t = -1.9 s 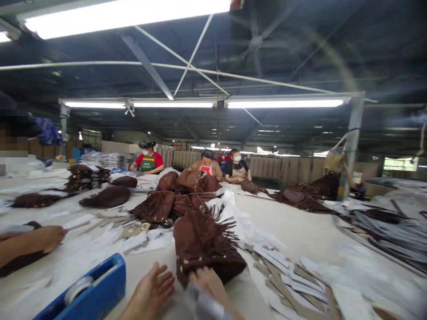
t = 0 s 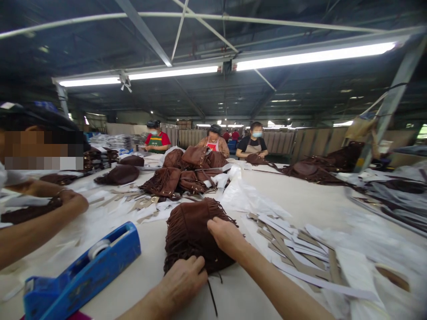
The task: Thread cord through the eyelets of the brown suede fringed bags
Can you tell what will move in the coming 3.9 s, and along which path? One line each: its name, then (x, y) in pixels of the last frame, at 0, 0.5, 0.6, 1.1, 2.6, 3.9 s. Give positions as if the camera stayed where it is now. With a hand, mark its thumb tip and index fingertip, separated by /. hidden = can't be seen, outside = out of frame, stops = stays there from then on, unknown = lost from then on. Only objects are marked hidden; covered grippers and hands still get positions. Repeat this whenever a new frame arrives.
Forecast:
brown suede fringed bag: (199, 236) (200, 239) (200, 236) (200, 233) (203, 250) (213, 246)
left hand: (200, 278)/(201, 282) (171, 239)/(176, 237) (185, 262)/(191, 265) (179, 256)/(180, 262) unknown
right hand: (215, 230)/(209, 233) (205, 264)/(202, 257) (202, 265)/(200, 257) (209, 251)/(200, 248) (206, 269)/(200, 275) (207, 290)/(211, 296)

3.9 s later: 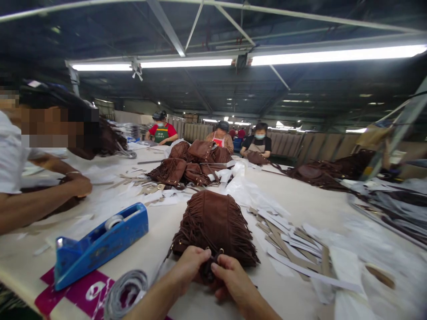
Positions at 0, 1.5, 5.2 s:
left hand: (216, 251)/(211, 265) (213, 254)/(211, 257) (206, 239)/(205, 244)
right hand: (208, 265)/(210, 271) (205, 236)/(199, 225) unknown

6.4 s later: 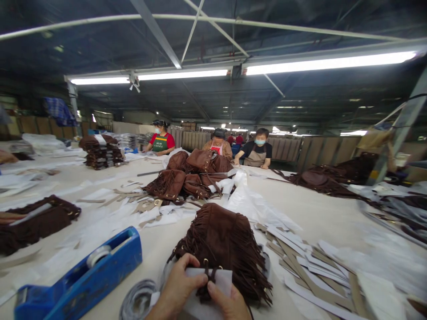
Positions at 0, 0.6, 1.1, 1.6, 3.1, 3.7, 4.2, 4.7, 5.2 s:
white tissue paper sheet: (208, 292) (208, 304) (208, 296) (205, 305) stops
left hand: (202, 276)/(198, 270) (204, 282)/(199, 279) (196, 286)/(202, 266) (195, 287)/(199, 278) (208, 298)/(205, 280) unknown
right hand: (210, 281)/(205, 274) (214, 290)/(211, 282) (221, 276)/(221, 279) (217, 274)/(204, 270) (211, 294)/(215, 306) (210, 296)/(207, 289) (210, 295)/(206, 289) (209, 282)/(216, 287) (211, 290)/(215, 288)

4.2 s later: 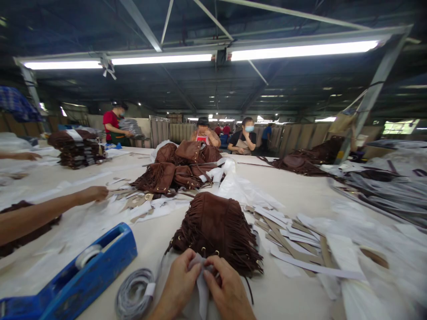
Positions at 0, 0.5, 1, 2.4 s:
left hand: (201, 266)/(199, 268) (203, 265)/(199, 266) (204, 266)/(197, 269) (209, 259)/(211, 262)
right hand: (207, 274)/(203, 270) (206, 263)/(212, 267) (208, 270)/(212, 267) (205, 253)/(205, 241)

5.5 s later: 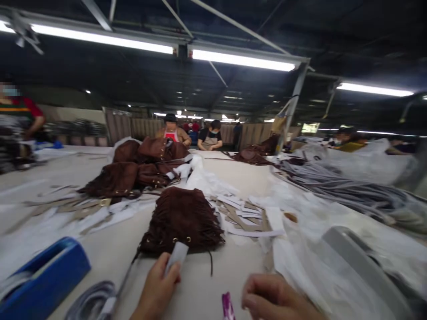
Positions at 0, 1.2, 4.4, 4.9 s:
brown suede fringed bag: (182, 220) (177, 221) outside outside
brown suede fringed bag: (112, 180) (112, 180) (114, 178) (133, 154)
white tissue paper sheet: (177, 259) (173, 265) (61, 188) (61, 188)
left hand: (181, 261)/(177, 270) (179, 256)/(178, 266) (135, 186)/(129, 185) (108, 107)/(112, 111)
right hand: (226, 291)/(229, 307) (185, 275)/(186, 265) unknown

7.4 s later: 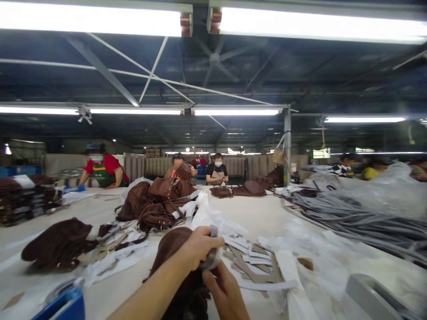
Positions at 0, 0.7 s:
coiled strap in grey wrapping: (211, 249) (217, 264)
left hand: (225, 238)/(217, 241) (194, 295)/(203, 259)
right hand: (205, 273)/(203, 258) (225, 253)/(225, 262)

